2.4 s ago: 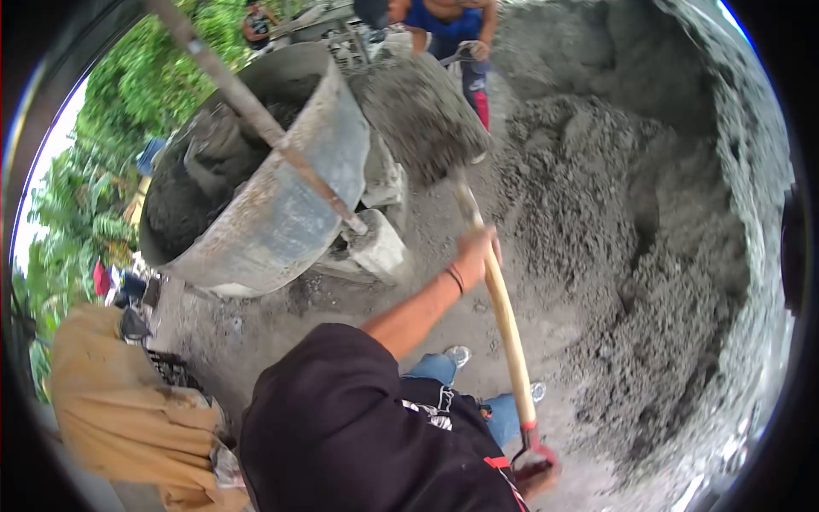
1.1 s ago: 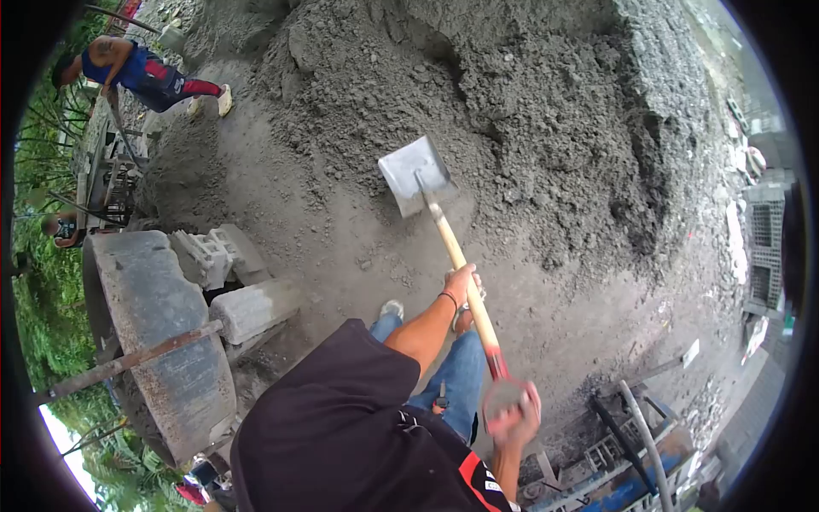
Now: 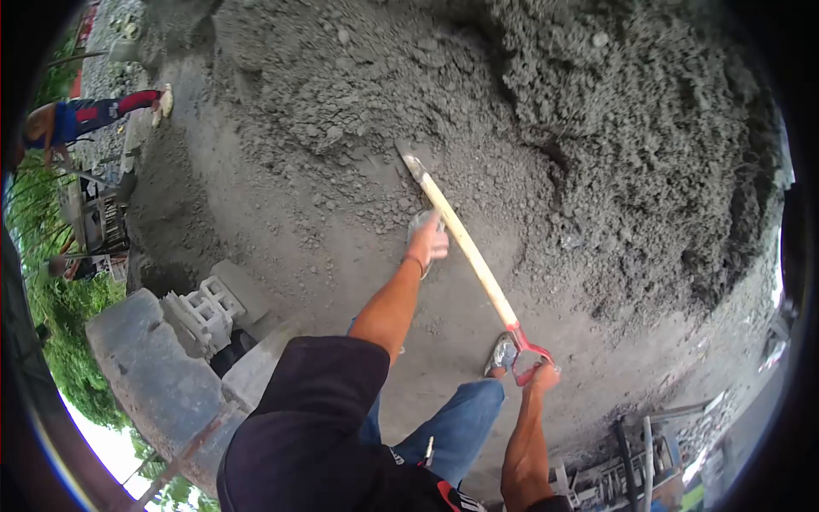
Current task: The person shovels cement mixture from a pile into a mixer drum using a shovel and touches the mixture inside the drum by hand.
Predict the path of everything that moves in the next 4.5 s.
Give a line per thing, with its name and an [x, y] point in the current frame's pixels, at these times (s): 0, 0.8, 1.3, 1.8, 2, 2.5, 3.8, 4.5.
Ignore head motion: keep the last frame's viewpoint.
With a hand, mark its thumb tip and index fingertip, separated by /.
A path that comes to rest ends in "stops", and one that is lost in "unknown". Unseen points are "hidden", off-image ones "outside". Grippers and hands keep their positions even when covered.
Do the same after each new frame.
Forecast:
square shovel with wooden shaft and red D-handle: [456, 227] [511, 400] [481, 482] [178, 491] outside [170, 505] [410, 439] [433, 316]
left hand: [436, 211]/[441, 229] [514, 357]/[510, 362] [492, 457]/[490, 459] [146, 469]/[153, 475] [117, 472]/[117, 471] [130, 470]/[135, 470] [425, 429]/[422, 430] [440, 336]/[438, 337]
right hand: [543, 356]/[545, 355] outside outside outside outside outside [421, 506]/[420, 507] [476, 424]/[476, 423]

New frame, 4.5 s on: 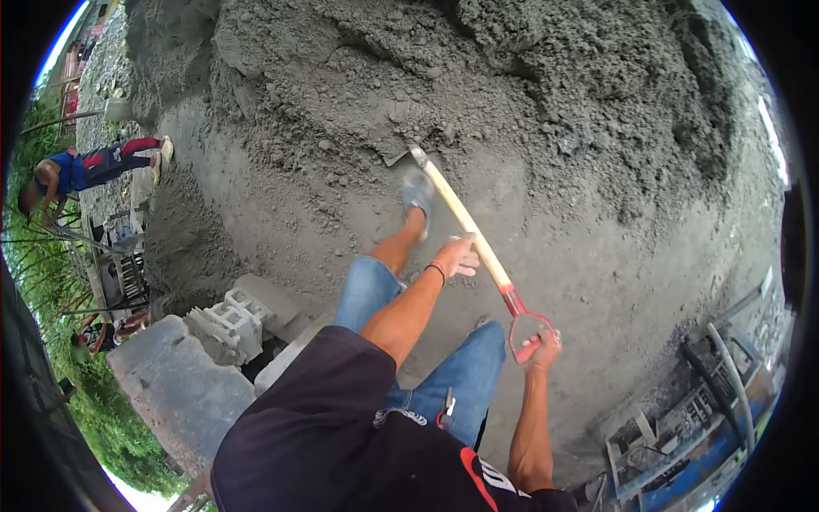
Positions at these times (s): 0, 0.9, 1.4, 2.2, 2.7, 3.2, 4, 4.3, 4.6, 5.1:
square shovel with wooden shaft and red D-handle: [462, 215] [508, 257] [551, 405] [125, 477] [176, 441] [544, 413] [528, 229] [511, 214] [506, 207] [523, 255]
left hand: [475, 233]/[474, 246] [494, 216]/[493, 223] [554, 354]/[551, 361] [105, 442]/[109, 445] [142, 423]/[152, 422] [552, 387]/[548, 390] [533, 249]/[531, 255] [530, 245]/[519, 253] [503, 170]/[500, 178] [516, 218]/[514, 224]
right hand: [544, 327]/[544, 328] [614, 402]/[612, 402] outside outside outside outside [568, 366]/[574, 370] [570, 346]/[570, 346] [568, 342]/[565, 342] [634, 429]/[628, 433]

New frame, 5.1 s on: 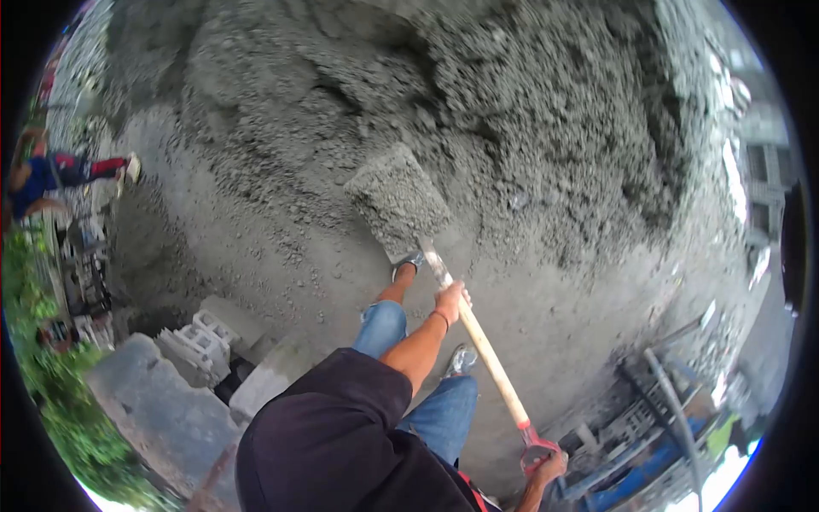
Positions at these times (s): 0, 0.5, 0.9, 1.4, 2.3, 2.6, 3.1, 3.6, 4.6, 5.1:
square shovel with wooden shaft and red D-handle: [466, 314] [202, 406] outside outside [349, 500] [373, 449] [375, 398] [306, 281] [363, 244] [430, 373]
left hand: [462, 282]/[460, 286] [154, 372]/[163, 380] outside outside [372, 455]/[374, 451] [398, 429]/[399, 432] [396, 394]/[395, 401] [347, 292]/[350, 296] [355, 217]/[354, 221] [425, 332]/[423, 338]
right hand: [556, 446]/[552, 449] [545, 464]/[536, 460] outside outside outside outside [422, 491]/[422, 483] [366, 367]/[368, 358] [468, 348]/[463, 346] [525, 506]/[522, 501]

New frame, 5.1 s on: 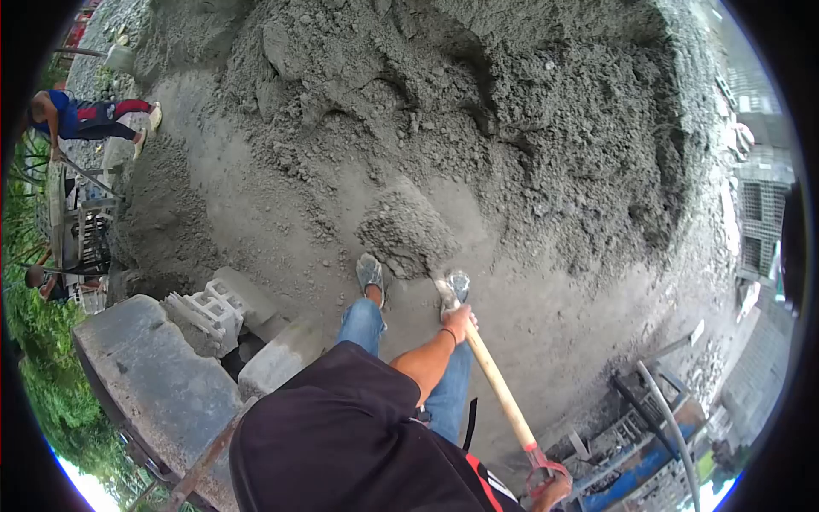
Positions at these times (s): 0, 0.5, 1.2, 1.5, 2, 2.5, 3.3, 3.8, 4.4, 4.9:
square shovel with wooden shaft and red D-handle: [475, 340] [363, 339] [133, 482] [240, 407] [428, 364] [309, 221] [267, 276] [157, 462] [289, 434] [503, 448]
left hand: [471, 304]/[468, 309] [347, 296]/[348, 303] [109, 444]/[114, 443] [202, 388]/[210, 387] [435, 348]/[433, 352] [315, 198]/[314, 200] [262, 245]/[262, 251] [107, 417]/[113, 416] [276, 380]/[277, 384] [500, 433]/[497, 433]
right hand: [557, 472]/[553, 467] [536, 468]/[530, 463] outside [469, 447]/[468, 441] [495, 465]/[486, 466] [349, 305]/[347, 308] [405, 403]/[399, 399] [285, 492]/[285, 486] [426, 507]/[429, 504] outside

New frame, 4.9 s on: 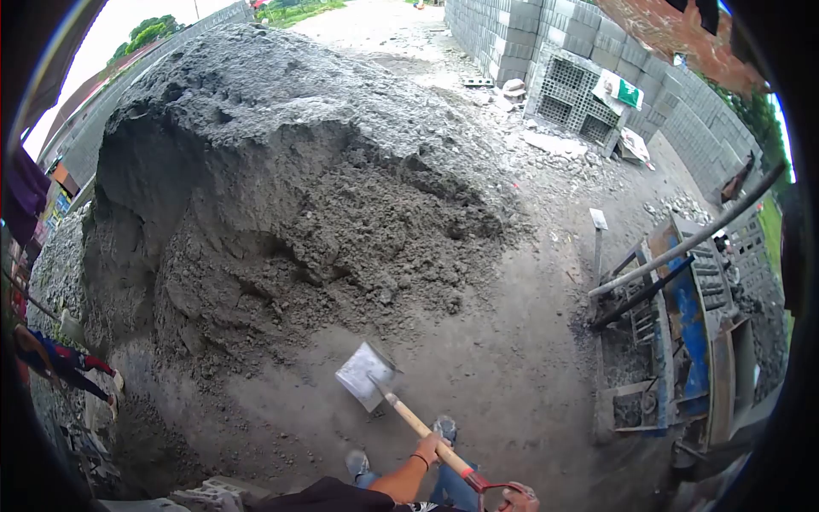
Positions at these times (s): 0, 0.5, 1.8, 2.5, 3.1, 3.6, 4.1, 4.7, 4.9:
square shovel with wooden shaft and red D-handle: [420, 426] [461, 403] [403, 334] [408, 337] [454, 409] [215, 475] outside [342, 424] [463, 400]
left hand: [439, 431]/[442, 434] [482, 419]/[482, 423] [423, 345]/[423, 354] [401, 326]/[401, 329] [442, 392]/[443, 397] [184, 464]/[191, 470] unknown
right hand: [513, 487]/[514, 484] [526, 441]/[526, 441] [473, 381]/[473, 382] [496, 382]/[495, 382] [607, 436]/[606, 438] [392, 441]/[393, 447] [240, 499]/[242, 491] [495, 494]/[496, 485] [539, 482]/[524, 493]

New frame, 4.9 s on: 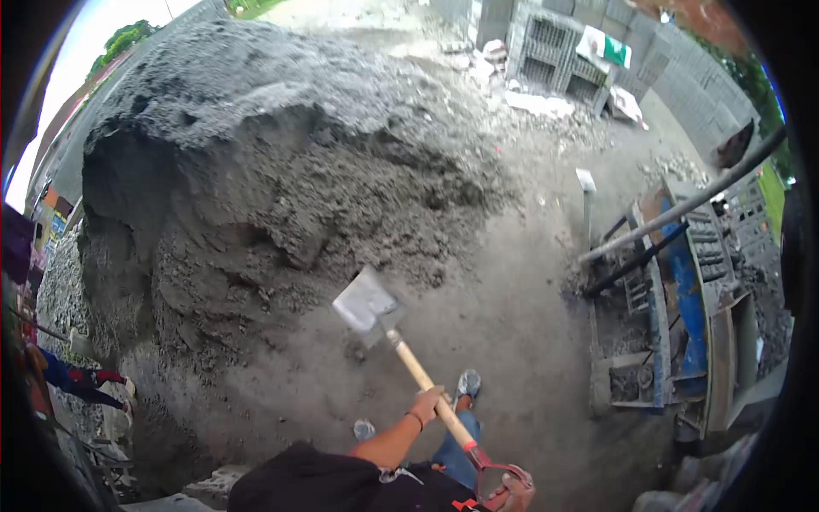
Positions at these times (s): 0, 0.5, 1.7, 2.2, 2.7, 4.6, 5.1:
square shovel with wooden shaft and red D-handle: [426, 384] [497, 326] [462, 281] [491, 321] [451, 393] [467, 388] [471, 375]
left hand: [443, 385]/[444, 389] [512, 351]/[511, 356] [458, 272]/[458, 275] [487, 304]/[487, 307] [428, 376]/[427, 381] [482, 392]/[484, 397] [502, 397]/[502, 402]
right hand: [507, 472]/[492, 482] [550, 387]/[552, 386] [528, 342]/[527, 344] [577, 373]/[574, 377] [593, 450]/[589, 453] [558, 429]/[555, 431] [545, 425]/[541, 424]

